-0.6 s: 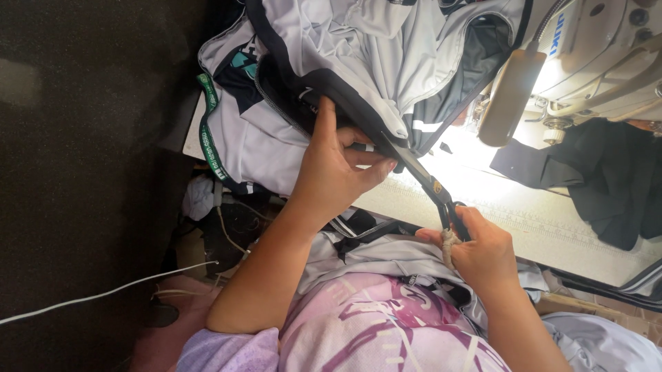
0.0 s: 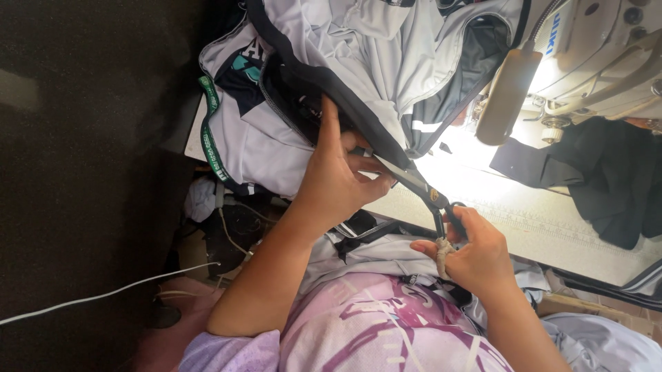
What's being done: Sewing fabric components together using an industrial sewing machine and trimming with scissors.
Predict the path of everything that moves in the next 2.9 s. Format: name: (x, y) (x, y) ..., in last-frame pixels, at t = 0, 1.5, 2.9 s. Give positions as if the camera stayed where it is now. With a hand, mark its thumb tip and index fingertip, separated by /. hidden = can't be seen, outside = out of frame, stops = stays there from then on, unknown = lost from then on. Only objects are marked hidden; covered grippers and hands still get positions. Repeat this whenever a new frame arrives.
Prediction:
black-handled metal scissors: (432, 195) (429, 206) (426, 211)
left hand: (389, 182)/(332, 87) (388, 194)/(332, 102) (398, 191)/(333, 105)
right hand: (414, 244)/(447, 222) (411, 256)/(440, 232) (413, 260)/(435, 241)

